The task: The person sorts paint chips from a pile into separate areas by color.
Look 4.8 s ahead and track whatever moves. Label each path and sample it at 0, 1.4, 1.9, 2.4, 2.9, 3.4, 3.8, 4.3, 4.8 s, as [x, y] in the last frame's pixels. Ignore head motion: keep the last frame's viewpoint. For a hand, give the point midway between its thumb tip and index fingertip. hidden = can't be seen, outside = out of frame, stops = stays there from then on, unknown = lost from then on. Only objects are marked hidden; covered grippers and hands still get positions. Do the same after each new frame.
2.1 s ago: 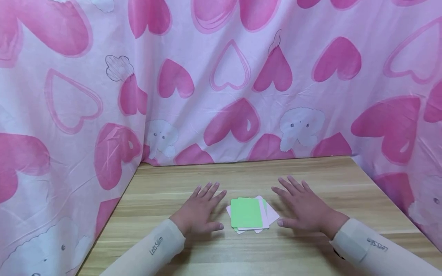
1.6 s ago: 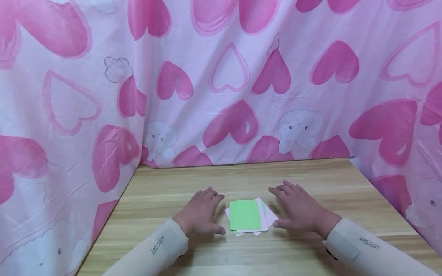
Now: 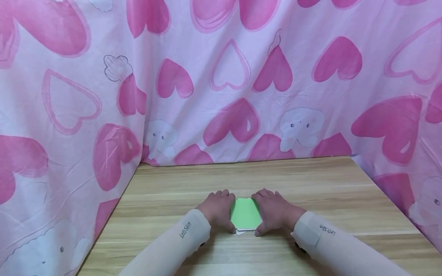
green paint chip: [246, 214] [213, 207] [196, 210] [187, 217] stops
pink paint chip: [238, 220] [238, 220] [238, 220] [238, 220] [238, 220] [238, 220] [238, 220] [238, 220] [249, 222]
left hand: [235, 219] [204, 212] [188, 213] [180, 221] [180, 222] [189, 217] [212, 210] [235, 214] [240, 221]
right hand: [253, 218] [224, 210] [208, 213] [199, 222] [198, 222] [205, 213] [225, 205] [250, 207] [257, 219]

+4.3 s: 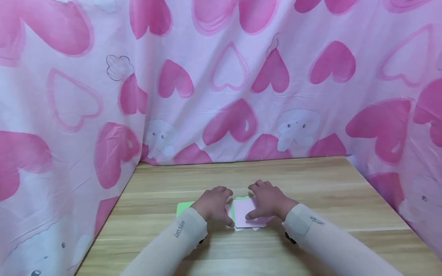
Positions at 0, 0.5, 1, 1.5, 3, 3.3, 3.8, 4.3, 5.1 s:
pink paint chip: [248, 213] [250, 210] [250, 208] [250, 208] [292, 204] [300, 203] [307, 202] [308, 201] [304, 200]
left hand: [234, 211] [239, 218] [239, 219] [240, 218] [281, 214] [289, 213] [296, 214] [296, 214] [294, 211]
right hand: [248, 204] [255, 216] [257, 216] [257, 216] [302, 211] [309, 212] [315, 214] [315, 215] [312, 212]

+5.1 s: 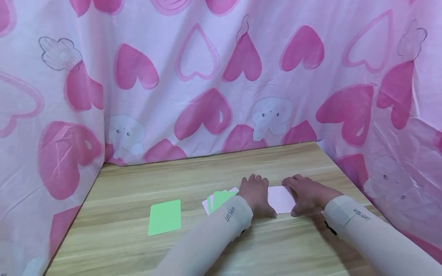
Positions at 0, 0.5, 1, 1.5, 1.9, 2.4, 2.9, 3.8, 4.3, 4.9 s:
green paint chip: [224, 200] [224, 200] [224, 200] [224, 200] [221, 207] [222, 207] [224, 206] [195, 210] [176, 215] [158, 218]
left hand: [272, 202] [252, 188] [224, 192] [217, 203] [217, 207] [218, 207] [218, 207] [193, 210] [176, 215] [156, 222]
right hand: [288, 201] [270, 193] [249, 195] [235, 205] [234, 209] [237, 209] [238, 209] [215, 210] [198, 213] [178, 217]

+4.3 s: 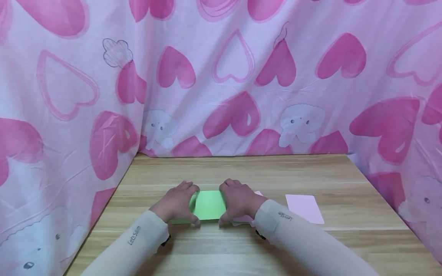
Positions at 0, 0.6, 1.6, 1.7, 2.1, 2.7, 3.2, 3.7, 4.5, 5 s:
green paint chip: [209, 205] [192, 207] [186, 206] [186, 206] [186, 205] [195, 205] stops
pink paint chip: [246, 217] [246, 217] [246, 217] [246, 217] [246, 217] [246, 217] [246, 217] [252, 207] stops
left hand: [199, 209] [181, 213] [175, 212] [175, 212] [175, 212] [192, 204] [222, 204] [238, 209] stops
right hand: [220, 209] [201, 211] [195, 211] [195, 211] [195, 210] [211, 200] [243, 199] [257, 209] stops

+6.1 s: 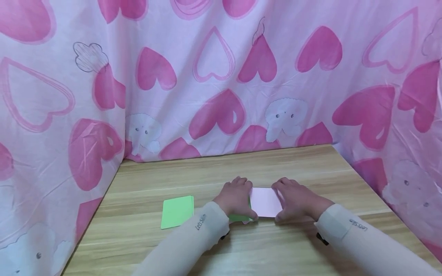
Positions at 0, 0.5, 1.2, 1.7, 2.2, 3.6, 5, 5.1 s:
pink paint chip: [265, 202] [282, 198] [295, 199] stops
green paint chip: [238, 216] [238, 216] [238, 216] [238, 216] [238, 216] [238, 216] [241, 204] [241, 204]
left hand: [255, 205] [273, 201] [286, 202] [286, 205] [286, 204] [230, 205] stops
right hand: [275, 204] [292, 201] [305, 203] [305, 205] [305, 203] [255, 204] [248, 210] [248, 210]

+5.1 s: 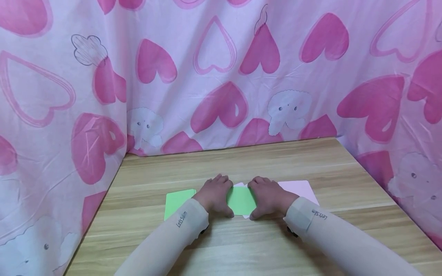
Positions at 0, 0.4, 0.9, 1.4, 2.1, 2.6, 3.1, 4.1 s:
green paint chip: [241, 201] [241, 201] [241, 201] [241, 199] [226, 198] [203, 199] [184, 201] [176, 203]
left hand: [234, 201] [234, 203] [234, 204] [235, 202] [219, 201] [197, 202] [179, 205] [170, 208]
right hand: [250, 205] [250, 205] [250, 204] [250, 202] [239, 199] [216, 201] [198, 202] [189, 205]

